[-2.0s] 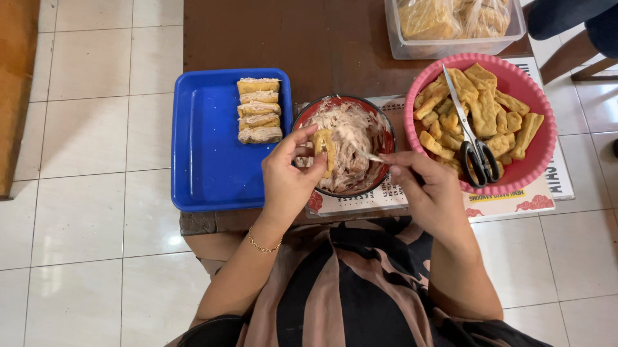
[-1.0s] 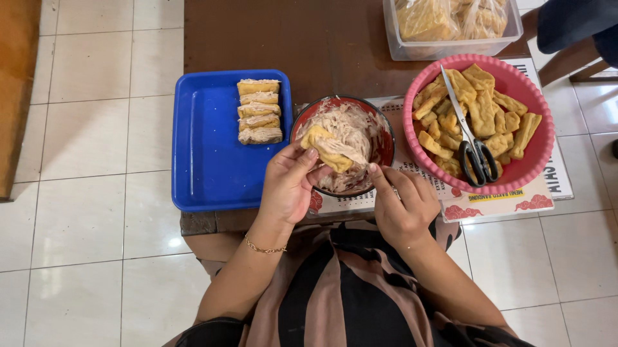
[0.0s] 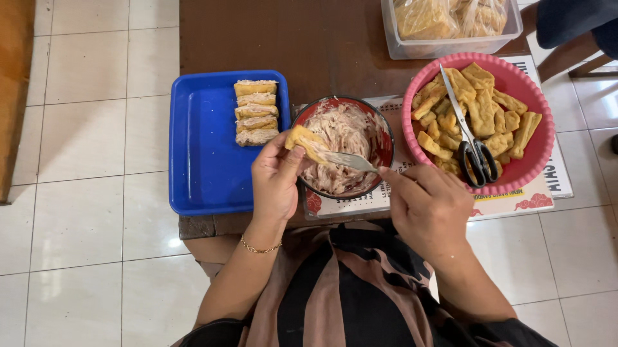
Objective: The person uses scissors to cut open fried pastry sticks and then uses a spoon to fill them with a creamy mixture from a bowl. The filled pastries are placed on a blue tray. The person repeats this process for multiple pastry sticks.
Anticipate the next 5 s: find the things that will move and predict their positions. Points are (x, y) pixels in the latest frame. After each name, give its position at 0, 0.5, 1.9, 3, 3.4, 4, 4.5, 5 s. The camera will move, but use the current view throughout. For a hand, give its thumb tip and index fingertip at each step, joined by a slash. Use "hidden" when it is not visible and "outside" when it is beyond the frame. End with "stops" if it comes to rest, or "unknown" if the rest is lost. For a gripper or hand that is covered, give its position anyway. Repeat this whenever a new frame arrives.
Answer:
metal fork: (367, 167) (364, 166) (377, 150) (373, 156) (361, 157) (385, 162) (382, 161) (394, 157)
fried pastry stick: (310, 146) (322, 153) (306, 138) (297, 131) (327, 152) (296, 131) (343, 174) (340, 184)
left hand: (300, 147)/(295, 131) (316, 156)/(307, 137) (299, 142)/(281, 127) (291, 138)/(278, 124) (321, 157)/(305, 142) (290, 138)/(274, 124) (337, 174)/(340, 151) (336, 177)/(345, 159)
right hand: (397, 174)/(383, 175) (398, 170)/(379, 172) (403, 162)/(391, 157) (387, 172)/(385, 165) (366, 175)/(369, 169) (399, 181)/(402, 175) (431, 143)/(417, 158) (442, 142)/(420, 153)

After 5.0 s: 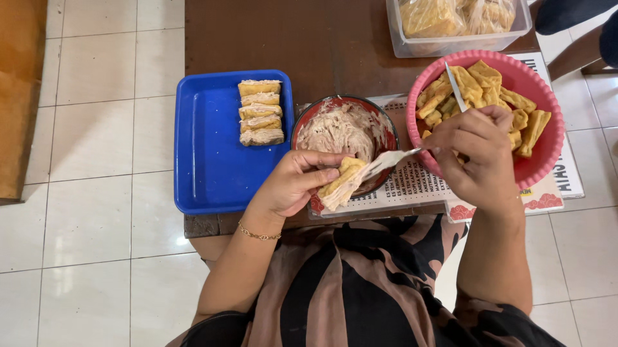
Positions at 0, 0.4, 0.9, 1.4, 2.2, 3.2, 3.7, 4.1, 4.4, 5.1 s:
metal fork: (396, 156) (389, 153) (395, 144) (377, 155) (372, 147) (385, 154) stops
black-handled scissors: (462, 104) (462, 104) (462, 104) (462, 104) (462, 104) (462, 104) (471, 135) (473, 136) (480, 144) (349, 214)
fried pastry stick: (342, 183) (337, 185) (234, 161) (251, 153) stops
fried pastry stick: hidden hidden hidden hidden hidden (435, 131) (338, 161) (322, 155) (303, 144) (282, 144)
left hand: (338, 177)/(347, 158) (332, 178)/(342, 153) (224, 163)/(218, 151) (246, 156)/(235, 132) (253, 165)/(228, 142) (357, 198)/(366, 176) (333, 166)/(335, 149) (316, 157)/(321, 136) (299, 147)/(305, 131) (277, 145)/(282, 130)
right hand: (445, 141)/(423, 153) (430, 145)/(416, 158) (435, 151)/(418, 148) (413, 156)/(398, 158) (389, 149)/(385, 152) (457, 142)/(458, 155) (465, 157)/(475, 147) (480, 173)/(498, 163) (487, 189)/(504, 168) (370, 250)/(378, 247)

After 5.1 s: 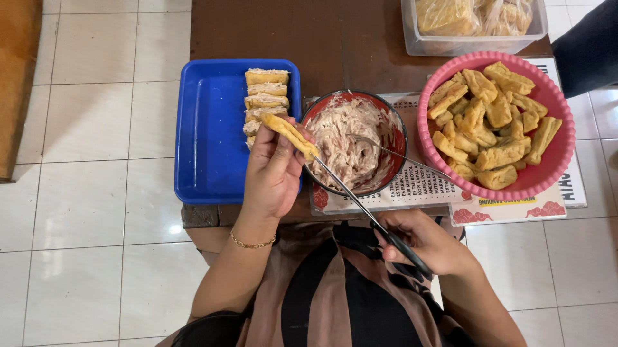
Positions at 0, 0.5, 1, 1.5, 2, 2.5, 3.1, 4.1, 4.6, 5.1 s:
black-handled scissors: (367, 214) (362, 219) (362, 223) (340, 224) (344, 220) (347, 224) (362, 230) (491, 144) stops
fried pastry stick: (291, 136) (299, 143) (309, 153) (300, 157) (313, 161) (305, 156) (303, 147) (352, 170) (343, 165) (357, 160)
left hand: (286, 137)/(291, 122) (295, 144)/(305, 133) (305, 154)/(294, 116) (296, 159)/(290, 124) (307, 161)/(309, 124) (298, 153)/(295, 122) (298, 146)/(291, 114) (359, 186)/(355, 140) (340, 178)/(355, 140) (346, 167)/(361, 132)
right hand: (375, 250)/(382, 247) (363, 253)/(372, 244) (365, 257)/(374, 256) (347, 258)/(354, 257) (344, 251)/(359, 257) (350, 259)/(361, 261) (354, 253)/(381, 253) (356, 168)/(361, 157) (348, 168)/(354, 160) (364, 161)/(362, 152)

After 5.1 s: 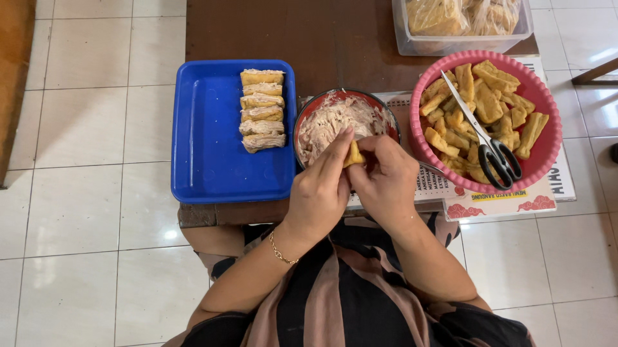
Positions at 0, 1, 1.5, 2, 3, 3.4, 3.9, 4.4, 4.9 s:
metal fork: (421, 163) (421, 163) (421, 163) (421, 163) (421, 163) (376, 149) (349, 135) (358, 126) (380, 162)
fried pastry stick: (352, 155) (342, 158) (331, 147) (326, 148) (322, 141) (285, 146) (296, 169) (296, 173) (301, 160)
left hand: (342, 162)/(355, 127) (339, 160)/(345, 138) (324, 152)/(322, 123) (326, 153)/(325, 119) (322, 150)/(312, 107) (287, 149)/(270, 117) (301, 168)/(291, 136) (301, 173)/(290, 141) (307, 165)/(293, 130)
right hand: (360, 157)/(357, 148) (358, 153)/(349, 148) (341, 155)/(343, 142) (342, 161)/(338, 155) (334, 166)/(330, 159) (391, 153)/(394, 154) (367, 138)/(356, 139) (385, 133)/(368, 128) (403, 165)/(395, 161)

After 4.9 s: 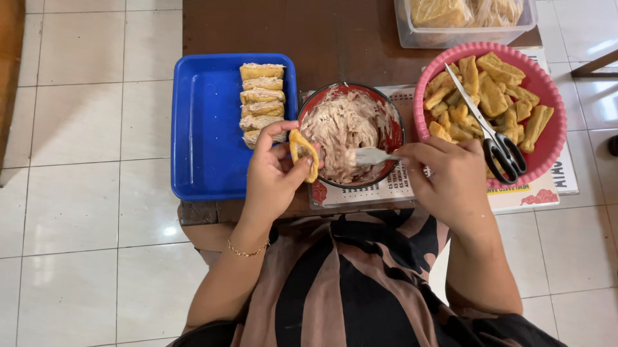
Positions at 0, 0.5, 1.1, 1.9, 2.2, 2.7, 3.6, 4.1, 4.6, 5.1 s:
metal fork: (384, 156) (373, 141) (371, 156) (377, 168) (401, 153) (366, 155) (406, 149) (397, 151) (384, 144) (365, 157)
fried pastry stick: (304, 155) (330, 140) (309, 134) (289, 131) (303, 133) (322, 140) (304, 127) (298, 131) (321, 137) (324, 140)
left hand: (311, 160)/(295, 124) (330, 152)/(317, 115) (300, 135)/(302, 124) (281, 132)/(282, 122) (298, 138)/(295, 123) (319, 147)/(309, 137) (296, 130)/(291, 123) (287, 127)/(285, 112) (311, 136)/(295, 109) (317, 139)/(304, 131)
right hand: (408, 159)/(399, 155) (394, 153)/(386, 145) (410, 168)/(383, 157) (404, 176)/(393, 169) (432, 164)/(417, 158) (393, 166)/(378, 161) (452, 168)/(431, 161) (428, 164)/(414, 157) (411, 161)/(399, 150) (385, 174)/(381, 171)

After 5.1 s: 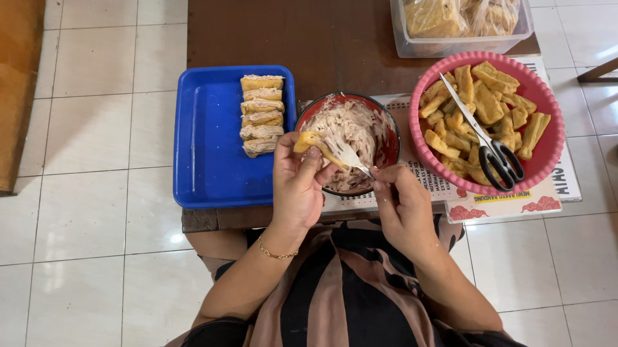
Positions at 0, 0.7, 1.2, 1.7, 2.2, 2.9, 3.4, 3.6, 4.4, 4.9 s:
metal fork: (359, 165) (384, 179) (384, 167) (368, 170) (385, 153) (367, 156) (379, 145) (398, 152) (404, 153) (404, 153)
fried pastry stick: (321, 148) (347, 179) (331, 194) (324, 146) (247, 165) (265, 157) stops
fried pastry stick: hidden hidden hidden hidden (486, 104) (486, 104) (486, 104) (486, 104) (486, 96) (345, 156)
left hand: (314, 147)/(301, 140) (346, 170)/(358, 153) (340, 176)/(355, 169) (316, 148)/(317, 130) (239, 167)/(229, 154) (254, 170)/(244, 166) (263, 158)/(240, 146) (275, 156)/(258, 144) (355, 201)/(358, 188) (341, 161)/(348, 145)
right hand: (380, 181)/(376, 178) (430, 166)/(412, 175) (428, 156)/(410, 162) (393, 183)/(391, 180) (413, 167)/(409, 161) (394, 167)/(389, 162) (401, 157)/(392, 154) (430, 154)/(426, 156) (498, 122)/(491, 123) (485, 165)/(492, 157)

